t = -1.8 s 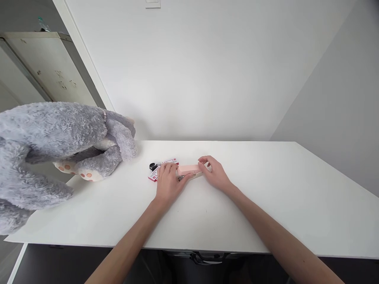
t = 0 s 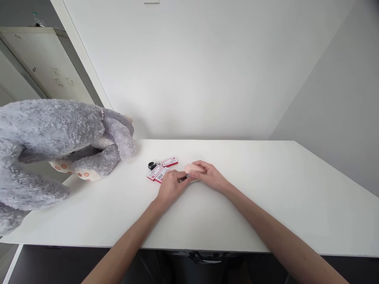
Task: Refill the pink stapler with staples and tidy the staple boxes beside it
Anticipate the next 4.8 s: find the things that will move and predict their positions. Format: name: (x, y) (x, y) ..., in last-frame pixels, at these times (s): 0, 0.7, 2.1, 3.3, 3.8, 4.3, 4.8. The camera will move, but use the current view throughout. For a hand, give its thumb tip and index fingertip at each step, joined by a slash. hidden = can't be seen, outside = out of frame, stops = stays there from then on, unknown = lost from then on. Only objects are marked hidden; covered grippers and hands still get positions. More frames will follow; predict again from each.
pink stapler: (193, 171) (193, 171) (203, 171) (201, 172) (200, 172) (202, 170) (202, 170)
left hand: (194, 175)/(186, 187) (194, 175)/(185, 188) (196, 183)/(193, 177) (189, 178)/(184, 163) (178, 175)/(176, 161) (167, 174)/(173, 160) (171, 171)/(173, 164)
right hand: (191, 174)/(190, 170) (191, 173)/(191, 169) (217, 147)/(210, 152) (215, 154)/(214, 156) (205, 158)/(210, 176) (189, 189)/(190, 192) (189, 187)/(187, 190)

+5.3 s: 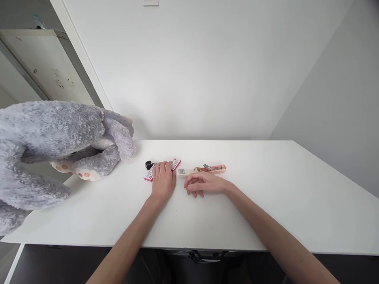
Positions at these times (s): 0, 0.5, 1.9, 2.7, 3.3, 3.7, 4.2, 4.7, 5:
red and white staple box: (175, 163) (175, 162) (190, 164) (187, 164) (190, 160) (191, 160) (189, 161) (189, 164) (190, 164)
left hand: (173, 170)/(173, 164) (170, 169)/(170, 159) (186, 172)/(183, 159) (185, 173)/(180, 161) (184, 171)/(184, 158) (181, 174)/(185, 158) (178, 172)/(183, 159) stops
right hand: (187, 189)/(186, 190) (188, 190)/(186, 190) (196, 161)/(197, 176) (196, 165)/(190, 162) (198, 159)/(194, 161) (199, 159)/(195, 157) (198, 161)/(195, 158) (198, 163)/(196, 163) (198, 163)/(195, 161)

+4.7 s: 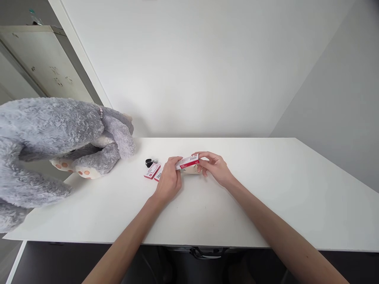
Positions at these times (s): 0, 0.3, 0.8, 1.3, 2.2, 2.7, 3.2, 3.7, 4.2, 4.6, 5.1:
pink stapler: (195, 170) (195, 170) (195, 170) (195, 170) (195, 170) (195, 170) (195, 170) (203, 165) (194, 167) stops
red and white staple box: (189, 161) (190, 162) (191, 158) (191, 159) (173, 153) (173, 163) (169, 160) stops
small metal staple strip: hidden (185, 198) (185, 198) (185, 198) (185, 198) (185, 198) (185, 198) (187, 179) (200, 157) (200, 159) (199, 161)
left hand: (177, 171)/(183, 159) (178, 172)/(183, 160) (181, 169)/(183, 161) (186, 172)/(185, 162) (171, 161)/(173, 159) (172, 163)/(173, 158) (187, 171)/(187, 169) (184, 170)/(183, 168) (176, 167)/(177, 166) (176, 168)/(179, 167) (183, 170)/(182, 165)
right hand: (199, 161)/(196, 160) (198, 161)/(195, 159) (200, 155)/(200, 157) (199, 157)/(196, 151) (196, 163)/(190, 158) (191, 174)/(189, 176) (186, 205)/(188, 198) (187, 182)/(188, 182) (201, 158)/(201, 159) (201, 159)/(201, 160) (200, 161)/(200, 163)

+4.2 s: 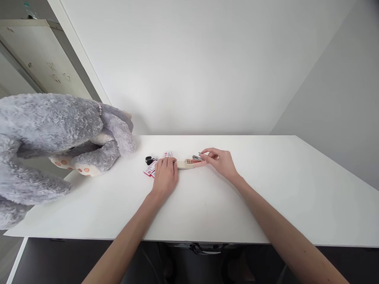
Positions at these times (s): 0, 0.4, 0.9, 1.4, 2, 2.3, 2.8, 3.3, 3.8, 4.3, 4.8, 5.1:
left hand: (175, 165)/(177, 164) (176, 165)/(179, 164) (183, 167)/(182, 163) (183, 168)/(184, 164) (183, 170)/(183, 164) (185, 172)/(184, 164) (192, 177)/(189, 166) (195, 180)/(191, 172) (194, 179)/(190, 172) (194, 178)/(189, 168) stops
right hand: (201, 155)/(201, 156) (201, 157)/(201, 158) (200, 158)/(200, 160) (200, 159)/(197, 160) (212, 147)/(210, 151) (210, 144)/(206, 143) (200, 156)/(197, 151) (195, 168)/(191, 162) (194, 169)/(192, 166) (193, 172)/(191, 169) stops

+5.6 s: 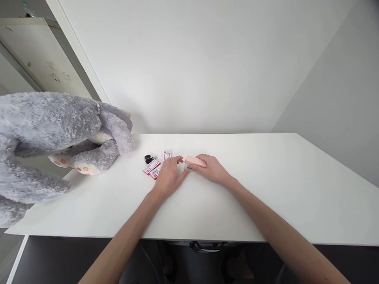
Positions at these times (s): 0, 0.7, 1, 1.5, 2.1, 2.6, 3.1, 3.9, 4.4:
pink stapler: (195, 163) (201, 155) (203, 165) stops
red and white staple box: (168, 155) (177, 158) (188, 164) (192, 168) stops
red and white staple box: (151, 166) (151, 166) (151, 166) (151, 166) (152, 166) (170, 165) (177, 165) stops
red and white staple box: (155, 172) (155, 172) (155, 172) (155, 172) (155, 172) (169, 172) (177, 173) stops
left hand: (187, 171)/(184, 161) (181, 169)/(181, 160) (187, 176)/(193, 166) (180, 167)/(185, 159) (177, 168)/(176, 157) (176, 167)/(174, 159) (181, 170)/(182, 162) (181, 169)/(174, 157) (180, 167)/(173, 158)
right hand: (190, 166)/(195, 167) (199, 155)/(201, 146) (202, 151)/(200, 151) (201, 152)/(200, 153) stops

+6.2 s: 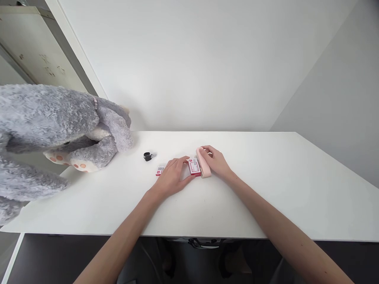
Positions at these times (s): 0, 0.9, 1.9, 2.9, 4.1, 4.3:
red and white staple box: (161, 170) (176, 169) (179, 159) (194, 166) stops
left hand: (194, 176)/(192, 160) (181, 167)/(180, 158) (186, 163)/(180, 152) (197, 174)/(190, 159) (197, 178)/(192, 161) (198, 179)/(192, 161)

